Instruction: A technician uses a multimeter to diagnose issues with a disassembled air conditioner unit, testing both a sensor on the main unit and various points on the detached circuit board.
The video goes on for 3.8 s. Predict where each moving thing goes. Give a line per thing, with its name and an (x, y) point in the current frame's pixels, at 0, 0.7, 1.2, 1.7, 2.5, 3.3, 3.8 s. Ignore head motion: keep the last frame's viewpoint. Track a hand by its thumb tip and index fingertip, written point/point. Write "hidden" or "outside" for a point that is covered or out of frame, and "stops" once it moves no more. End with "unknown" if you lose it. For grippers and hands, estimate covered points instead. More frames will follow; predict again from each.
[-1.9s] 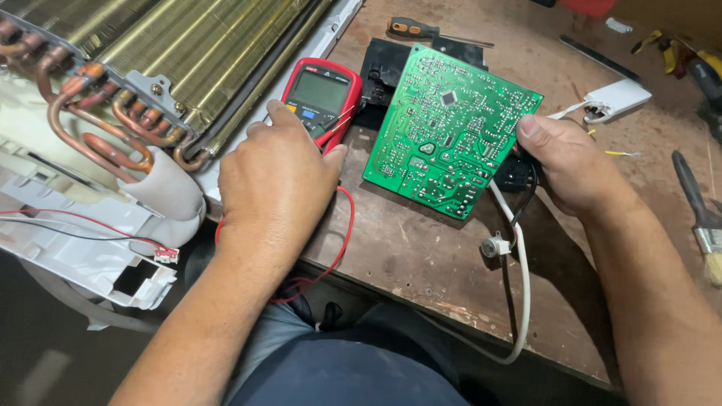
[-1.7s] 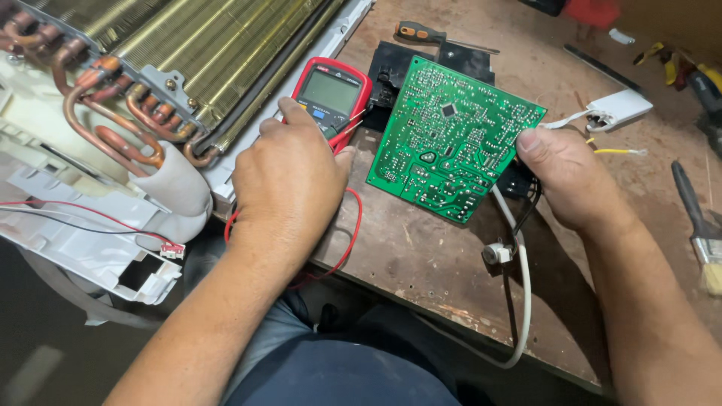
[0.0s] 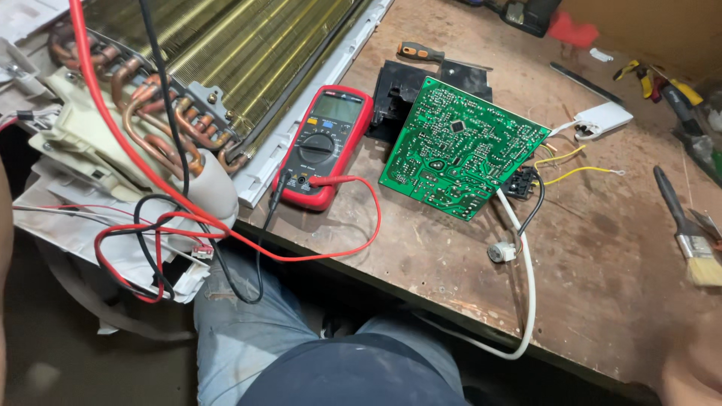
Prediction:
red test probe with lead: hidden hidden (380, 267) (480, 276) (450, 267) (417, 301) (257, 296)
black test probe with lead: hidden hidden (400, 247) (465, 261) (426, 251) (380, 292) (254, 314)

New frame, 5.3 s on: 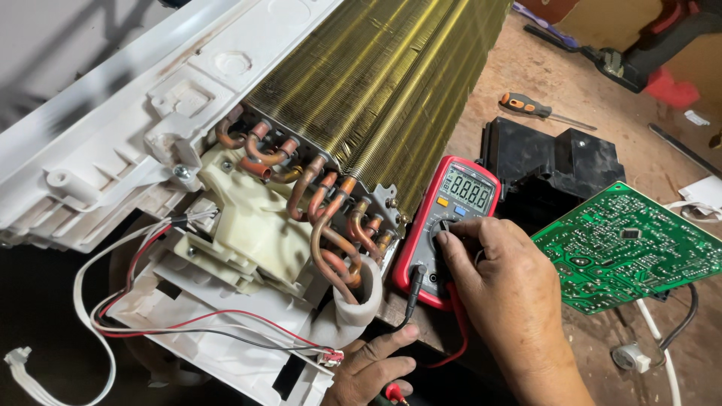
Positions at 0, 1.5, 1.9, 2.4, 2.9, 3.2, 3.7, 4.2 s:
right hand: (445, 240)/(454, 239) (457, 249)/(455, 227) (426, 263)/(445, 204) (418, 272)/(445, 208) (413, 263)/(447, 199) (411, 263)/(448, 199) (415, 284)/(442, 214) (418, 303)/(442, 230)

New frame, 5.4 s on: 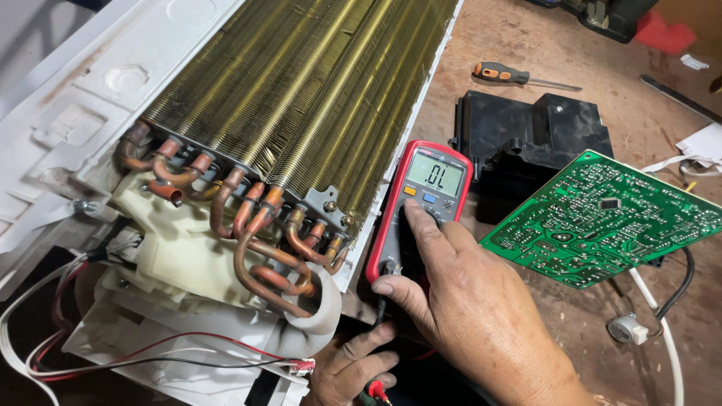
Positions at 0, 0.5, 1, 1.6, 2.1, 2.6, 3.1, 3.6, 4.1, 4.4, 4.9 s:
right hand: (377, 283)/(411, 202) (381, 298)/(409, 215) stops

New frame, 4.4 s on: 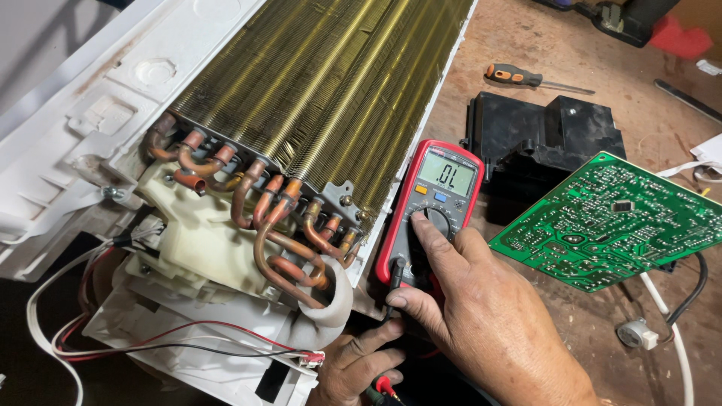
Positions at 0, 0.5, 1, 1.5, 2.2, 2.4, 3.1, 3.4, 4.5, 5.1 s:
right hand: (393, 297)/(419, 215) (392, 297)/(418, 215) (392, 298)/(419, 216) (393, 297)/(420, 216) (390, 280)/(424, 193) (387, 261)/(421, 185) stops

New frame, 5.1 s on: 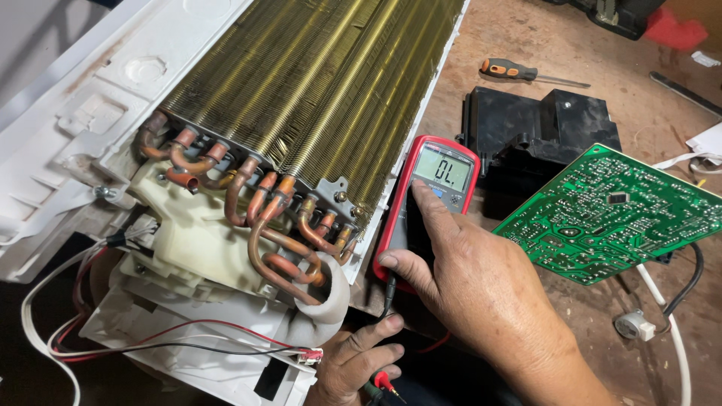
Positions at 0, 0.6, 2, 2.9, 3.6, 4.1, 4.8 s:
red test probe with lead: (382, 381) (383, 381) (382, 381) (381, 382) (383, 380) (432, 380) (514, 378)
black test probe with lead: (372, 394) (373, 393) (375, 392) (375, 394) (373, 391) (417, 403) outside
left hand: (400, 364)/(399, 351) (401, 364)/(399, 350) (400, 362)/(399, 350) (399, 362)/(399, 350) (399, 360)/(400, 350) outside outside/(557, 390)
right hand: (383, 259)/(419, 183) (384, 258)/(419, 182) (384, 257)/(419, 182) (383, 257)/(418, 181) (385, 258)/(419, 179) outside/(476, 366) outside/(519, 379)

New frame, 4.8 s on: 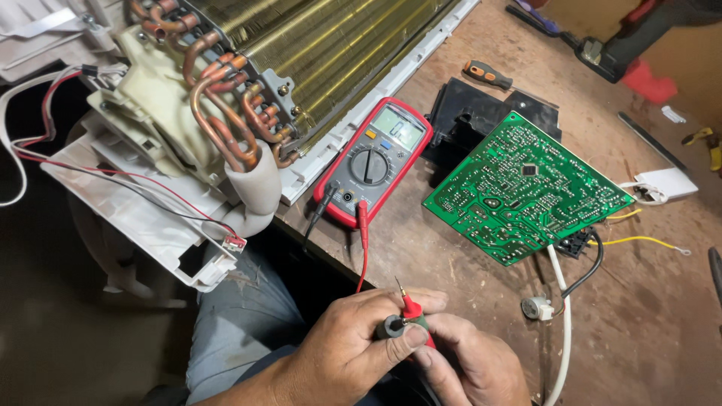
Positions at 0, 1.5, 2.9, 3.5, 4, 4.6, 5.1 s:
red test probe with lead: (415, 319) (485, 321) (463, 281) (667, 305) (645, 178) (653, 168) (660, 170)
black test probe with lead: (390, 328) (473, 302) (420, 265) (439, 262) (475, 175) (458, 182) (456, 186)
left hand: (421, 336)/(436, 312) (403, 193)/(392, 137) (420, 280)/(436, 253) (443, 251)/(483, 223) (516, 141)/(505, 108) (480, 155)/(487, 127) (478, 165)/(486, 136)
right hand: (418, 355)/(419, 321) (441, 328)/(434, 343) (464, 303)/(458, 269) (643, 336)/(658, 264) (567, 190)/(606, 161) (579, 176)/(610, 154) (585, 187)/(614, 156)

